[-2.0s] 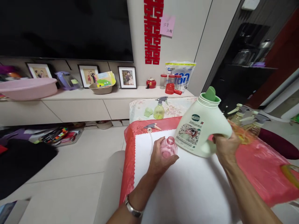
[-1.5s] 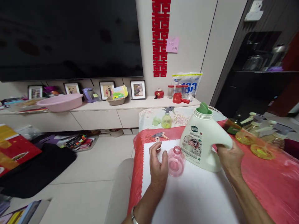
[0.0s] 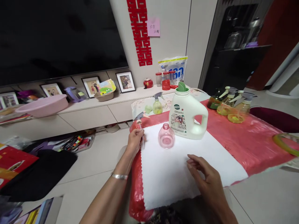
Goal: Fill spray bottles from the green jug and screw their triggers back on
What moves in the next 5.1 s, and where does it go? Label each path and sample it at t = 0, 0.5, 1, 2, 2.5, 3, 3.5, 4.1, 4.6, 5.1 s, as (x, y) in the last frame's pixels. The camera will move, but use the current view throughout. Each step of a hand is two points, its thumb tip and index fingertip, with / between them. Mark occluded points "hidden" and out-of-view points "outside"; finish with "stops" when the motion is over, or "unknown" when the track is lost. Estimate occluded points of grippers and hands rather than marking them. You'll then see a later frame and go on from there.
clear pink spray bottle: (166, 136) (166, 136) (166, 136) (167, 145) (170, 152) (171, 153) (170, 153) (168, 152) (166, 152) (164, 151)
grey and peach spray trigger: (139, 118) (176, 151) (201, 158) (227, 146) (234, 114) (183, 124) (172, 135) (169, 136) stops
left hand: (145, 127)/(144, 132) (166, 168)/(166, 175) (174, 167)/(175, 170) (170, 137)/(169, 133) (171, 144)/(173, 138) (172, 144)/(173, 138) (171, 143)/(171, 140) (170, 145)/(171, 139) (171, 147)/(171, 138) (169, 145)/(166, 139)
right hand: (190, 164)/(188, 157) (179, 178)/(172, 160) (195, 163)/(193, 153) (213, 160)/(211, 148) (209, 132)/(212, 123) (177, 134)/(177, 131) (168, 141)/(164, 136) (167, 142)/(162, 136) (166, 142)/(162, 137) (168, 143)/(162, 134)

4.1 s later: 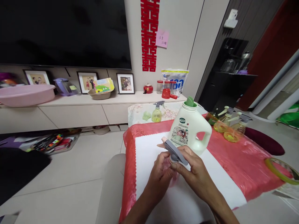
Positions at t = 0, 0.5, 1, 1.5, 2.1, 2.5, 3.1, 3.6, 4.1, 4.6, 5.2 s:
clear pink spray bottle: (171, 170) (169, 171) (167, 169) (166, 166) (167, 165) (168, 165) (167, 165) (167, 166) stops
grey and peach spray trigger: (175, 152) (174, 153) (175, 154) (173, 155) (174, 154) (174, 154) (174, 154) (176, 155) (177, 157) stops
left hand: (176, 164)/(174, 155) (177, 166)/(174, 155) (176, 164)/(171, 156) (175, 161)/(171, 158) (177, 162)/(171, 155) (175, 160)/(173, 158) (181, 159)/(172, 154) (177, 159)/(172, 156) (181, 162)/(173, 155) (177, 159)/(175, 157) (173, 162)/(176, 155)
right hand: (173, 161)/(167, 153) (171, 160)/(167, 153) (173, 162)/(169, 151) (174, 168)/(171, 152) (174, 166)/(171, 154) (174, 165)/(172, 154) (173, 165)/(172, 157) (175, 169)/(173, 157) (171, 165)/(169, 154) (175, 164)/(166, 154) (176, 166)/(169, 154)

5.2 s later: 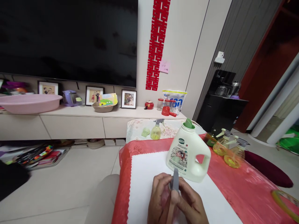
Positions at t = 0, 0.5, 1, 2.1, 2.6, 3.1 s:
left hand: (173, 189)/(176, 180) (171, 184)/(175, 179) (179, 189)/(174, 180) (175, 189)/(170, 182) (172, 190)/(173, 181) (175, 193)/(174, 183)
right hand: (175, 194)/(168, 178) (173, 190)/(167, 180) (166, 193)/(172, 182) (172, 192)/(172, 185) (175, 194)/(171, 184) unknown

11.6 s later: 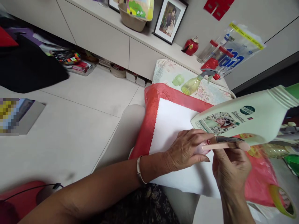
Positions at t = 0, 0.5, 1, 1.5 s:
grey and peach spray trigger: (229, 142) (231, 143) (223, 139) (221, 137)
right hand: (212, 146)/(218, 143) (220, 151)/(226, 130) (224, 146)/(217, 133) (220, 145)/(220, 134)

